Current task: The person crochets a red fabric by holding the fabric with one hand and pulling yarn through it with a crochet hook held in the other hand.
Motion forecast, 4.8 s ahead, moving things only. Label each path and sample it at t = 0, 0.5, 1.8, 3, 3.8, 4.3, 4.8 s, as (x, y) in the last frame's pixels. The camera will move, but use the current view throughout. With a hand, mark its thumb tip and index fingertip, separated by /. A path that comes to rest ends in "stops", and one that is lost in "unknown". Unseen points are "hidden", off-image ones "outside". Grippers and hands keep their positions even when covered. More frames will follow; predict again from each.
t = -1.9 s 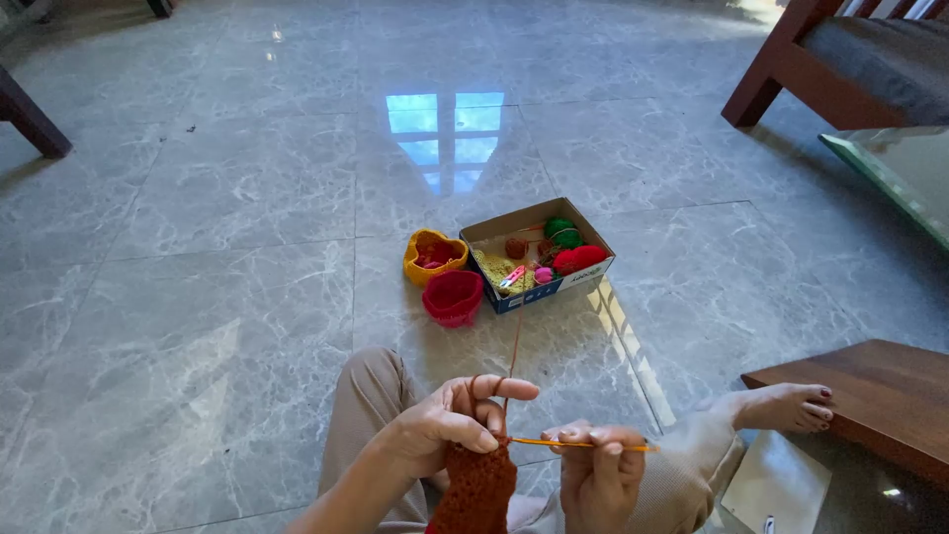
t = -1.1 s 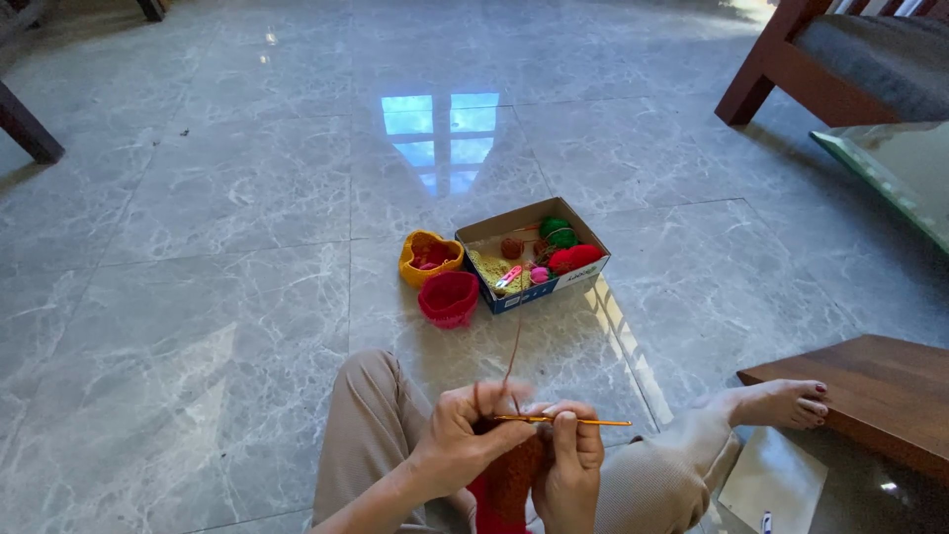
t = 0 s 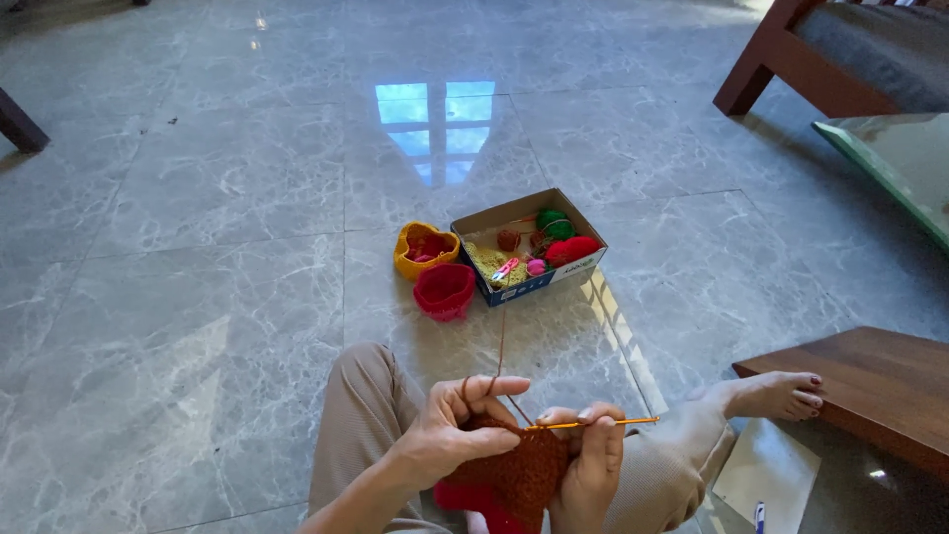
rust and red crocheted fabric: (516, 475) (514, 469) (509, 486) (509, 488) (496, 485) stops
orange crochet hook: (590, 424) (586, 454) (555, 439) (554, 443) (559, 457) (587, 450) (585, 461)
left hand: (510, 445)/(527, 388) (499, 432)/(512, 391) (526, 440)/(500, 341) (520, 439)/(507, 350) (511, 451)/(515, 362) (488, 448)/(513, 400) (499, 446)/(513, 370)
right hand: (612, 424)/(588, 424) (578, 452)/(573, 442) (539, 436)/(537, 424) (543, 443)/(539, 431) (543, 453)/(544, 444) (591, 449)/(577, 441) (575, 456)/(567, 447)

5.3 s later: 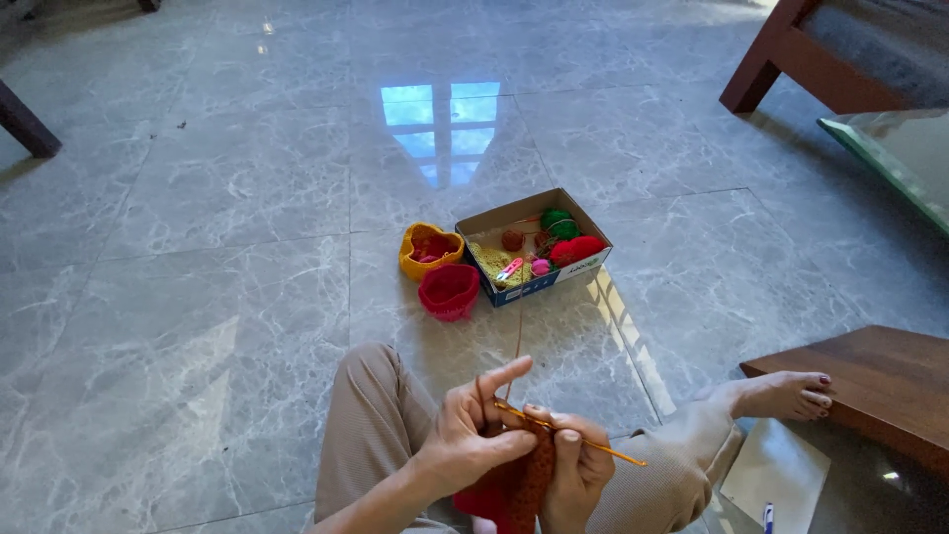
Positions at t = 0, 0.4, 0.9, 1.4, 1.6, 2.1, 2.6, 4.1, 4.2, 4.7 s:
rust and red crocheted fabric: (515, 482) (511, 480) (513, 483) (505, 483) (501, 479) (491, 480) (510, 475) (490, 457) (491, 458) (488, 473)
orange crochet hook: (571, 435) (571, 434) (562, 445) (575, 440) (587, 445) (583, 453) (576, 427) (533, 470) (532, 465) (589, 452)
left hand: (525, 443)/(529, 362) (524, 438)/(504, 337) (525, 437)/(496, 346) (520, 443)/(518, 360) (510, 436)/(513, 358) (487, 438)/(510, 380) (515, 448)/(508, 348) (497, 420)/(481, 350) (497, 425)/(487, 350) (489, 436)/(501, 373)
right hand: (571, 433)/(561, 424) (569, 432)/(559, 422) (546, 440)/(548, 430) (577, 442)/(566, 429) (588, 447)/(577, 430) (595, 460)/(580, 444) (580, 422)/(562, 417) (518, 458)/(519, 451) (514, 458)/(517, 451) (587, 453)/(576, 443)

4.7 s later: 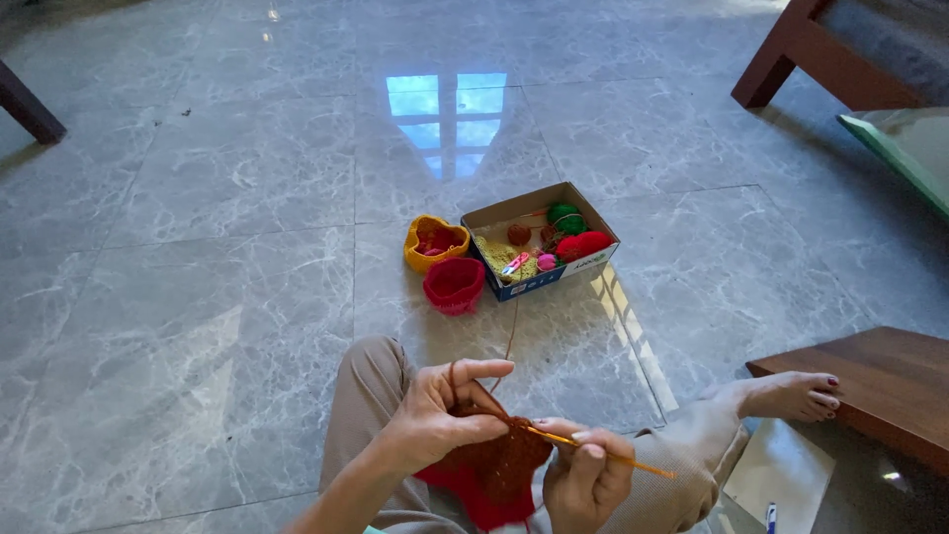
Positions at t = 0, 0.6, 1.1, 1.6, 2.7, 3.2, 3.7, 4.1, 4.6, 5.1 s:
rust and red crocheted fabric: (495, 469) (517, 476) (507, 473) (493, 478) (496, 478) (506, 473) (513, 476) (503, 474) (505, 470) (514, 459)
orange crochet hook: (598, 451) (570, 446) (545, 448) (597, 449) (591, 444) (567, 429) (583, 445) (602, 435) (555, 456) (593, 447)
left hand: (497, 431)/(510, 369) (528, 435)/(502, 333) (515, 433)/(490, 336) (496, 440)/(515, 376) (501, 439)/(521, 366) (523, 450)/(530, 359) (516, 444)/(524, 364) (502, 438)/(517, 371) (514, 440)/(520, 360) (506, 424)/(517, 374)
right hand: (595, 451)/(584, 441) (562, 443)/(562, 432) (528, 432)/(532, 425) (598, 454)/(587, 438) (591, 445)/(584, 434) (567, 428)/(556, 423) (588, 446)/(585, 433) (619, 438)/(597, 430) (541, 454)/(541, 446) (601, 457)/(590, 440)

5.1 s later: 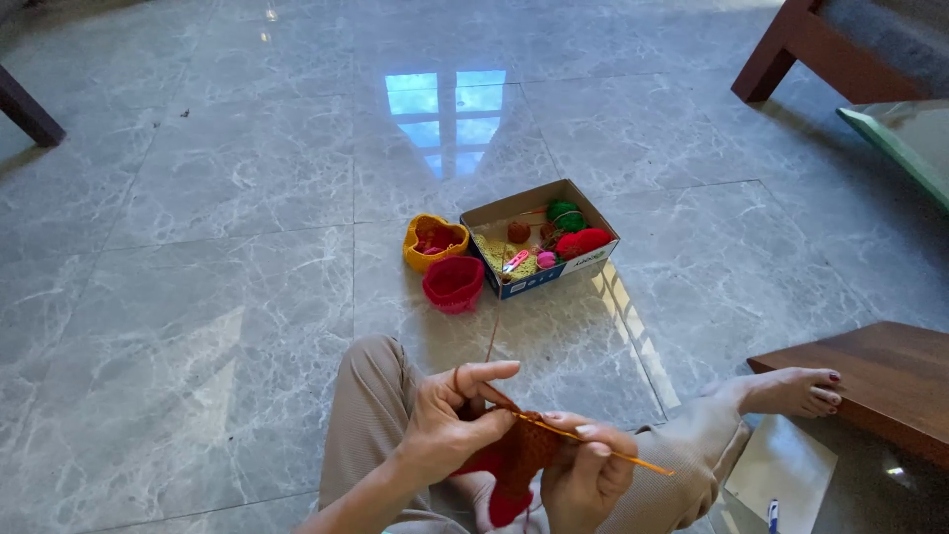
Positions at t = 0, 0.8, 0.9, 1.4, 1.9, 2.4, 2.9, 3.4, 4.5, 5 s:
rust and red crocheted fabric: (513, 457) (504, 473) (496, 471) (524, 467) (515, 467) (488, 483) (514, 469) (502, 472) (497, 475) (506, 470)
orange crochet hook: (593, 444) (585, 454) (600, 453) (571, 439) (553, 451) (587, 443) (579, 432) (573, 443) (593, 459) (590, 430)
left hand: (505, 422)/(515, 372) (512, 441)/(528, 368) (502, 435)/(520, 378) (518, 439)/(529, 364) (525, 443)/(518, 347) (476, 445)/(512, 392) (519, 450)/(523, 350) (508, 441)/(525, 369) (506, 436)/(521, 381) (507, 432)/(520, 361)
right hand: (601, 453)/(589, 437) (577, 453)/(575, 440) (597, 455)/(586, 438) (566, 439)/(558, 426) (540, 441)/(541, 434) (606, 449)/(588, 437) (575, 429)/(567, 422) (571, 446)/(568, 436) (592, 463)/(584, 443) (612, 433)/(590, 425)

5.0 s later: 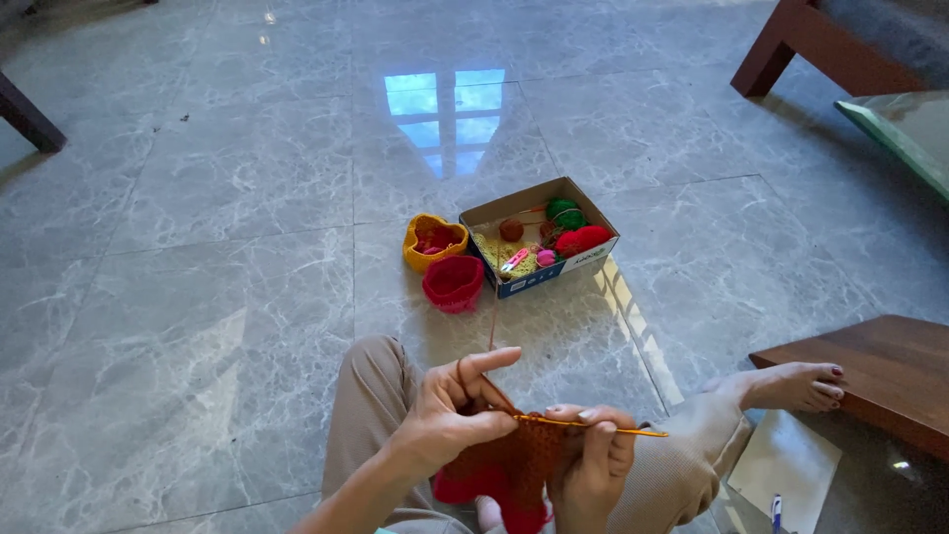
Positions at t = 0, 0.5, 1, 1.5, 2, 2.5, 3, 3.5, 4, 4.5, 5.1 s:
rust and red crocheted fabric: (506, 466) (512, 474) (506, 464) (494, 385) (513, 352) (503, 327) (484, 315) (481, 332) stops
orange crochet hook: (590, 426) (567, 433) (545, 421) (590, 379) (562, 336) (537, 294) (577, 293) (574, 306) (575, 305) (565, 315) (570, 308)
left hand: (506, 427)/(519, 357) (522, 433)/(530, 361) (515, 425)/(496, 338) (494, 363)/(516, 318) (518, 322)/(510, 254) (514, 305)/(491, 257) (486, 290)/(509, 248) (498, 308)/(508, 292) (499, 307)/(507, 293) (502, 301)/(512, 285) (501, 308)/(509, 293)
right hand: (611, 428)/(590, 420) (561, 432)/(553, 421) (530, 420)/(531, 405) (595, 379)/(586, 371) (567, 337)/(558, 330) (525, 300)/(524, 284) (590, 294)/(577, 291) (584, 305)/(573, 303) (584, 304)/(571, 302) (568, 318)/(558, 309) (582, 310)/(565, 305)

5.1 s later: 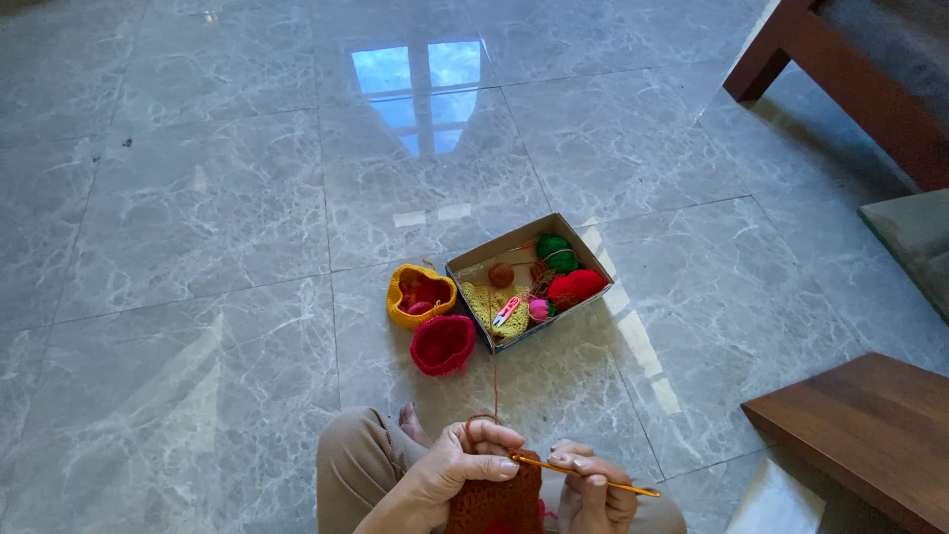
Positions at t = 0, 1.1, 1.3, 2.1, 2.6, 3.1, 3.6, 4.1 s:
rust and red crocheted fabric: (497, 503) (515, 511) (512, 516) (512, 533) (491, 532) (469, 531) (510, 516) (499, 531)
orange crochet hook: (586, 476) (563, 481) (541, 492) (563, 476) (574, 477) (570, 482) (563, 471) (555, 500)
left hand: (511, 471)/(518, 442) (522, 475)/(489, 370) (513, 477)/(491, 384) (522, 501)/(496, 391) (505, 512)/(505, 398) (477, 517)/(525, 426) (497, 509)/(505, 423) (493, 516)/(509, 435)
right hand: (599, 481)/(580, 471) (566, 482)/(556, 472) (526, 491)/(529, 478) (588, 473)/(566, 468) (594, 474)/(575, 473) (593, 477)/(572, 478) (572, 466)/(557, 465) (555, 511)/(547, 494)

